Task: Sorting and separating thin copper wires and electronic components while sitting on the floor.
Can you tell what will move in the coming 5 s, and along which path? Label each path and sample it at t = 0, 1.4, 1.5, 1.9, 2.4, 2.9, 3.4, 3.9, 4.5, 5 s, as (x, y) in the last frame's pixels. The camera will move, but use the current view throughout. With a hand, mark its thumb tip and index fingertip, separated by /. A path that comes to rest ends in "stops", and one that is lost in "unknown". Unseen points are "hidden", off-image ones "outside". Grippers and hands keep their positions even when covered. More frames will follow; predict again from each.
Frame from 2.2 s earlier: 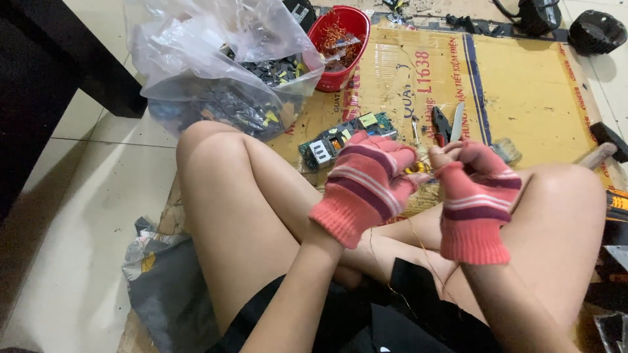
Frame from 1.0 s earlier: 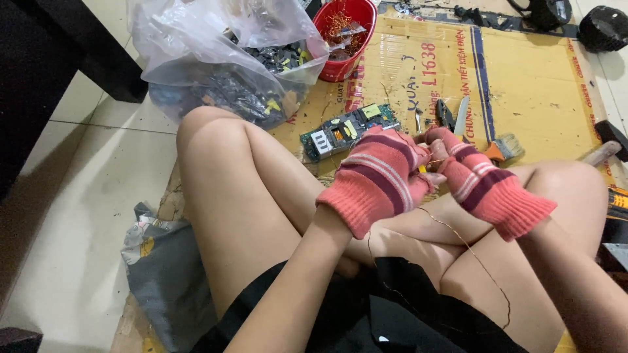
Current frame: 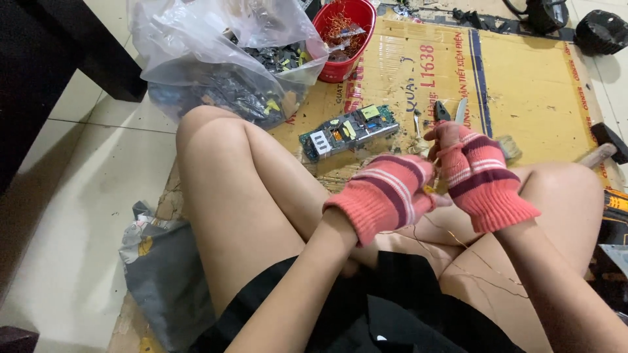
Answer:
thin copper wire: (442, 226) (376, 134) (369, 179) (398, 184) (386, 193) (398, 192) (368, 267) (411, 143) (427, 134) (493, 104)
small yellow ring core: (428, 188) (368, 139) (370, 141) (379, 149) (392, 159) (405, 171) (391, 156) (378, 144) (292, 110) (287, 82)
left hand: (436, 196)/(416, 186) (376, 143)/(375, 138) (371, 133)/(376, 129) (388, 152)/(399, 147) (388, 162)/(394, 158) (410, 179)/(417, 174) (408, 159)/(411, 155) (376, 135)/(392, 135) (304, 121)/(313, 104) (214, 115)/(221, 109)
right hand: (445, 122)/(427, 138) (383, 122)/(373, 123) (377, 143)/(369, 143) (389, 121)/(381, 125) (380, 130)/(371, 128) (402, 116)/(399, 118) (402, 121)/(400, 121) (442, 103)/(424, 128) (502, 113)/(506, 119) unknown

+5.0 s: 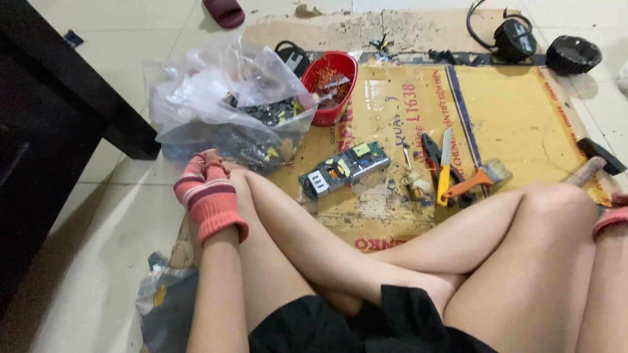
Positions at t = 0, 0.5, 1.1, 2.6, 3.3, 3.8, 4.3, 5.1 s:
thin copper wire: (469, 123) (503, 106) (481, 135) (418, 197) (455, 193) (432, 184) (404, 163) (390, 175)
small yellow ring core: (272, 125) (267, 104) hidden hidden hidden hidden hidden hidden
left hand: (211, 160)/(217, 153) (278, 105)/(271, 105) (448, 120)/(386, 40) (367, 157)/(377, 165) (410, 184)/(411, 173) (402, 171)/(412, 163) (443, 192)/(413, 151) (369, 150)/(368, 154)

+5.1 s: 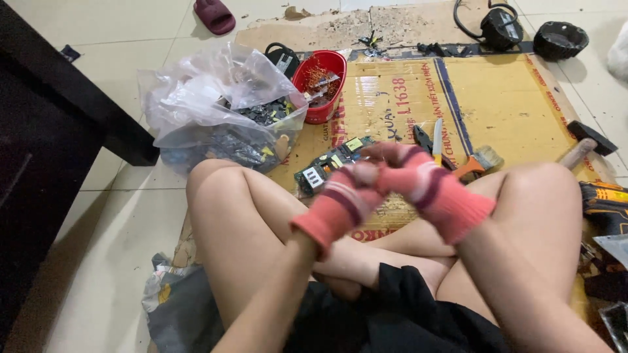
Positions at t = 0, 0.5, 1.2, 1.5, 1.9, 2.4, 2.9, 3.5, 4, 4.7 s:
thin copper wire: (375, 165) (361, 176) (380, 178) (409, 170) (407, 189) (393, 186) (412, 150) (384, 156) (358, 162) (396, 186)
left hand: (354, 142)/(354, 147) (374, 151)/(368, 146) (399, 176)/(393, 158) (405, 191)/(401, 176) (407, 195)/(402, 191) (404, 190)/(409, 194) (353, 167)/(361, 143) (360, 179)/(369, 119) (395, 166)/(390, 161) (405, 163)/(404, 154)
right hand: (352, 168)/(358, 156) (348, 172)/(346, 188) (368, 137)/(359, 155) (407, 151)/(409, 155) (403, 191)/(407, 197) (387, 160)/(383, 169) (419, 137)/(416, 133) (393, 132)/(390, 135) (358, 157)/(355, 165) (385, 215)/(414, 115)

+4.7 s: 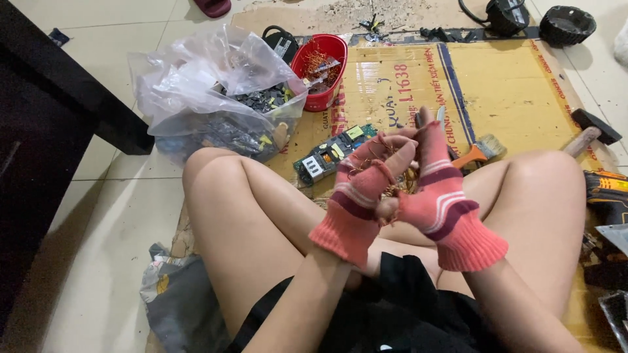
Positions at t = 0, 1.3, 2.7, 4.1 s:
thin copper wire: (400, 178) (393, 175) (368, 170) (408, 176)
left hand: (411, 154)/(410, 145) (396, 194)/(387, 144) (377, 183)/(375, 150) (410, 196)/(391, 159)
right hand: (389, 208)/(420, 106) (384, 189)/(387, 175) (378, 200)/(362, 189) (409, 186)/(413, 166)

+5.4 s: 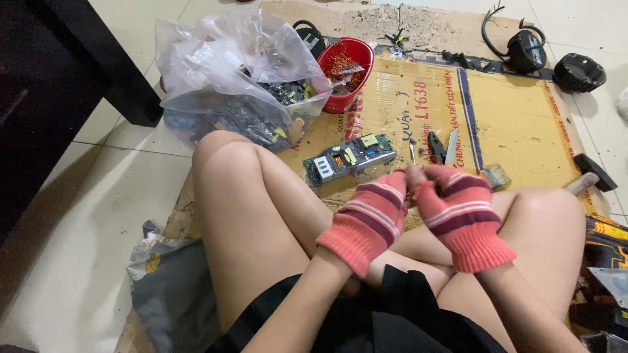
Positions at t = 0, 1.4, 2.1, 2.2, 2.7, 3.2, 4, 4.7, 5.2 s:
thin copper wire: (409, 194) (426, 195) hidden hidden hidden hidden hidden hidden (379, 208)
left hand: (418, 213)/(418, 189) (432, 200)/(424, 196) (437, 195)/(426, 198) (441, 194)/(422, 201) (451, 180)/(428, 205) (384, 190)/(391, 213) (379, 204)/(391, 207) (392, 191)/(400, 223) (351, 188)/(368, 201)
right hand: (422, 170)/(410, 188) (428, 175)/(428, 186) (419, 216)/(445, 222) (425, 221)/(445, 226) (419, 196)/(433, 207) (383, 193)/(388, 223) (395, 203)/(405, 224) (414, 192)/(407, 225) (378, 186)/(375, 188)

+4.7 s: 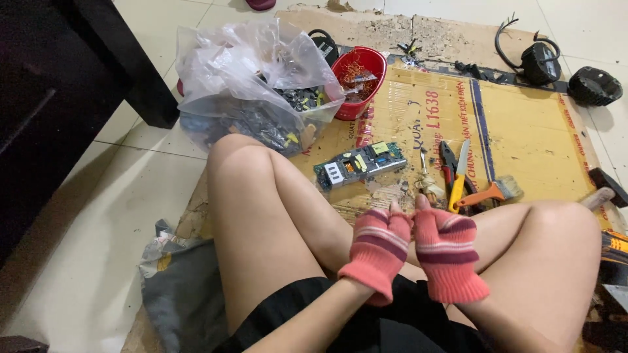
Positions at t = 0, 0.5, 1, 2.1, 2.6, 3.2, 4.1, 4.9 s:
thin copper wire: hidden (384, 215) hidden hidden (425, 221) (399, 237) (411, 232) hidden
left hand: (397, 199)/(405, 230) (357, 194)/(373, 208) (362, 197)/(370, 209) (390, 207)/(392, 195) (404, 246)/(410, 241) (400, 225)/(416, 210) (397, 229)/(396, 225) (393, 239)/(398, 251)
right hand: (419, 200)/(412, 232) (383, 193)/(381, 195) (436, 189)/(429, 184) (378, 187)/(378, 209) (388, 206)/(391, 210) (381, 248)/(380, 260) (413, 211)/(413, 233) (388, 277)/(410, 274)

